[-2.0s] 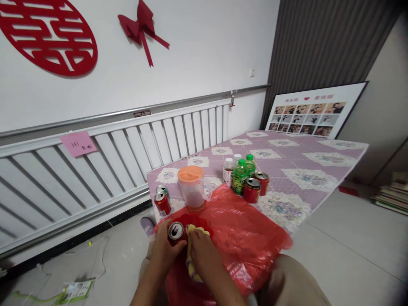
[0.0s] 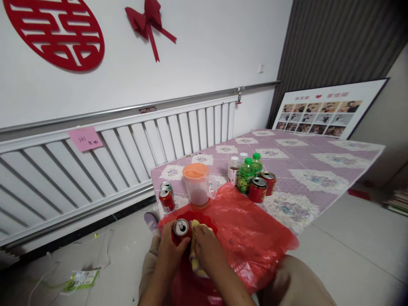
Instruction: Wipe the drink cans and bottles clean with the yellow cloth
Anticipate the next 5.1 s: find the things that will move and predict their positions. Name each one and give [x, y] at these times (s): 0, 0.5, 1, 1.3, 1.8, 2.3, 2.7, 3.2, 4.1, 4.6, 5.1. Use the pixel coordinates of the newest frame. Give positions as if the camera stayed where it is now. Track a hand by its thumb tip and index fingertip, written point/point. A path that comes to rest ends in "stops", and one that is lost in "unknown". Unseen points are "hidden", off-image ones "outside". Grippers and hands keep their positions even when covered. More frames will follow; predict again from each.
yellow cloth: [196, 247] [196, 248] [195, 247] [194, 243] [193, 237] [195, 248] [193, 243] [194, 246] [203, 238] [229, 231] [238, 233]
left hand: [184, 238]/[177, 221] [185, 236]/[176, 222] [179, 239]/[179, 218] [182, 238]/[178, 218] [183, 236]/[178, 221] [176, 236]/[172, 215] [179, 238]/[177, 220] [182, 236]/[176, 221] stops
right hand: [197, 237]/[191, 228] [197, 238]/[192, 230] [199, 239]/[193, 226] [197, 236]/[191, 221] [197, 234]/[191, 217] [197, 239]/[191, 229] [198, 236]/[191, 219] [198, 238]/[191, 222] [208, 231]/[202, 214] [230, 223]/[225, 213] [229, 235]/[219, 219]

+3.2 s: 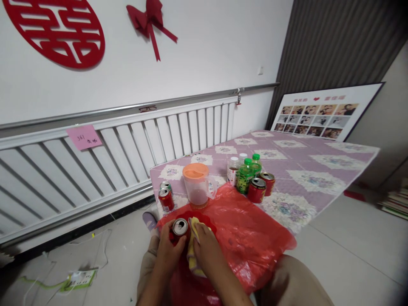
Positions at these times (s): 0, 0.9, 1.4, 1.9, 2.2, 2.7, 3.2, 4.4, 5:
red drink can: [180, 230] [180, 230] [179, 231] [179, 229] [179, 227] [199, 216] [243, 208] [286, 194] [286, 196]
yellow cloth: [194, 245] [202, 237] [228, 230] [237, 233] [237, 234] [229, 232] stops
right hand: [198, 237]/[190, 221] [208, 231]/[201, 214] [230, 223]/[224, 213] [228, 234]/[218, 218] [228, 234]/[218, 218] [218, 236]/[215, 212] [239, 217]/[241, 202] [279, 199]/[285, 193] [277, 204]/[292, 195]

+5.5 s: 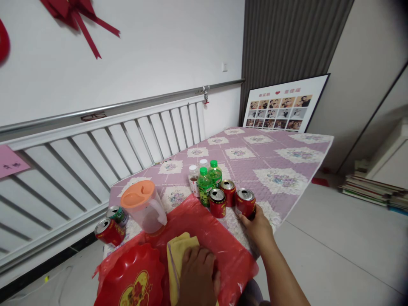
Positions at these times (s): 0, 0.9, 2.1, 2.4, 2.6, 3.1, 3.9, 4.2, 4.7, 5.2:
left hand: [215, 271]/[218, 261] [217, 271]/[218, 260] [216, 269]/[217, 259] [218, 268]/[213, 241] [219, 268]/[213, 240] [216, 268]/[212, 240] outside/[170, 272] outside/[169, 270] [189, 303]/[185, 276] [183, 251]/[185, 246]

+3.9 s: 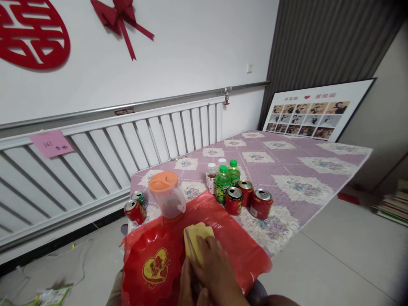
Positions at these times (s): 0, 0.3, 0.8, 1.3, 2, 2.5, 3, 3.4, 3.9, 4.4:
yellow cloth: [198, 245] [198, 246] [202, 248] [206, 250] [207, 245] [205, 239] [213, 244] [218, 250] [216, 251] [219, 254]
left hand: [198, 289]/[186, 255] [197, 285]/[185, 253] [205, 282]/[201, 260] [203, 236]/[203, 234] [202, 240]/[194, 230] [209, 239]/[197, 226] [209, 241]/[201, 228] [220, 254]/[204, 232] [216, 261]/[194, 234] [217, 265]/[205, 235]
right hand: [195, 258]/[195, 238] [199, 260]/[197, 236] [207, 254]/[204, 230] [210, 245]/[205, 228] [215, 236]/[214, 221] [208, 245]/[206, 224] [214, 240]/[214, 218] [225, 235]/[217, 225] [226, 237]/[221, 218] [227, 231]/[218, 226]

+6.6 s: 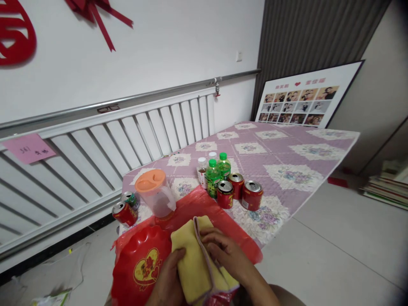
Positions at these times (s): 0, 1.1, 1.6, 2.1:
yellow cloth: [199, 259] [200, 259] [207, 255] [197, 249]
left hand: [188, 248]/[197, 244] [181, 250]/[194, 245] [185, 245]/[193, 238] [189, 235]/[196, 232]
right hand: [205, 242]/[201, 245] [212, 236]/[206, 230] [217, 230]/[213, 226] [203, 248]/[197, 226]

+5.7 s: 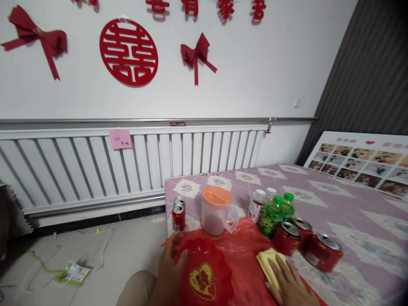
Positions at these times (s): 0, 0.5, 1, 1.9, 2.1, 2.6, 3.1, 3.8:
red drink can: [178, 218] [179, 216] [179, 217] [206, 259] [208, 263] [206, 259] stops
left hand: [188, 248]/[180, 233] [181, 222]/[171, 210] [183, 223]/[175, 211] [203, 274]/[204, 244] [203, 279]/[205, 247] [204, 275]/[204, 244] stops

